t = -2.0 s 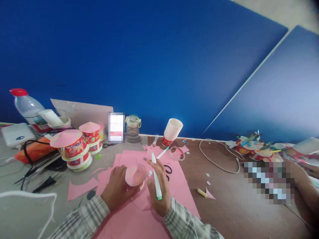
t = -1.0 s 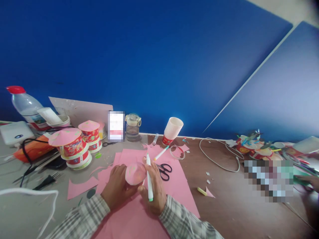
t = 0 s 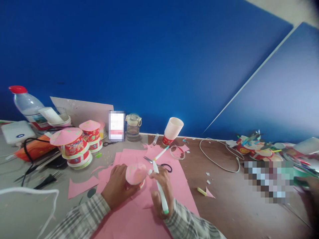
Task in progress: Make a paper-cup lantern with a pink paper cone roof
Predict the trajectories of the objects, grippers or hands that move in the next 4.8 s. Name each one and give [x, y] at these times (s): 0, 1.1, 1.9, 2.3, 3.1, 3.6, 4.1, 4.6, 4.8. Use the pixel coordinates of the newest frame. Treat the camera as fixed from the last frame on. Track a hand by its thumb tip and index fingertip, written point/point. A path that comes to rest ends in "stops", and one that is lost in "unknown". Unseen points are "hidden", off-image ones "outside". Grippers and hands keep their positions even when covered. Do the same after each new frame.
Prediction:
white marker with green end: [160, 188] [155, 200] stops
right hand: [155, 194]/[151, 176] [147, 198]/[141, 192] [148, 198]/[142, 191] [150, 197]/[143, 190] [150, 197]/[142, 190] [149, 197]/[142, 191] [148, 199]/[141, 192] stops

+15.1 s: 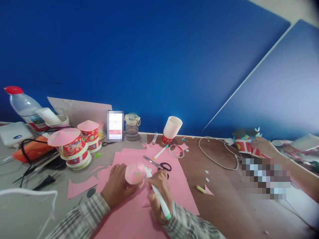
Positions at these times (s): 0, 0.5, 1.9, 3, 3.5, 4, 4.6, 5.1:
white marker with green end: [158, 193] [141, 168] [143, 168] [140, 170] [146, 167] [152, 164] [153, 165] [155, 169]
left hand: [138, 183]/[133, 177] [136, 184]/[133, 176] [137, 184]/[133, 178] [127, 167]/[125, 168] [127, 166]/[123, 171] [127, 166]/[124, 171] [136, 187]/[134, 166] [137, 186]/[134, 167]
right hand: [153, 195]/[145, 183] [134, 175]/[131, 160] [137, 169]/[137, 159] [127, 184]/[135, 159] unknown

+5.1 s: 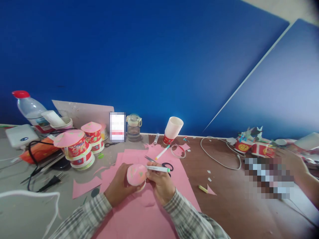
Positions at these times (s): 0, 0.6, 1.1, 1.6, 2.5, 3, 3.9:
white marker with green end: [158, 169] [157, 171] [157, 172] [155, 171] [147, 174] [148, 173] [139, 175]
left hand: [140, 186]/[137, 167] [125, 170]/[134, 162] [128, 168]/[135, 165] [124, 167]/[131, 162] [140, 185]/[138, 172] [141, 183]/[140, 167] [138, 184]/[138, 174]
right hand: [146, 174]/[149, 165] [145, 176]/[148, 166] [144, 176]/[146, 167] [144, 177]/[146, 166] [135, 185]/[140, 163] [136, 183]/[143, 161] [134, 179]/[129, 165]

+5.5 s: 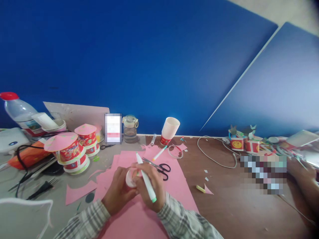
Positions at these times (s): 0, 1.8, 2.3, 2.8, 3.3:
pink paper cone roof: [136, 175] hidden [165, 194] [146, 213] [147, 216]
white marker with green end: [146, 178] hidden hidden [171, 180] [159, 172]

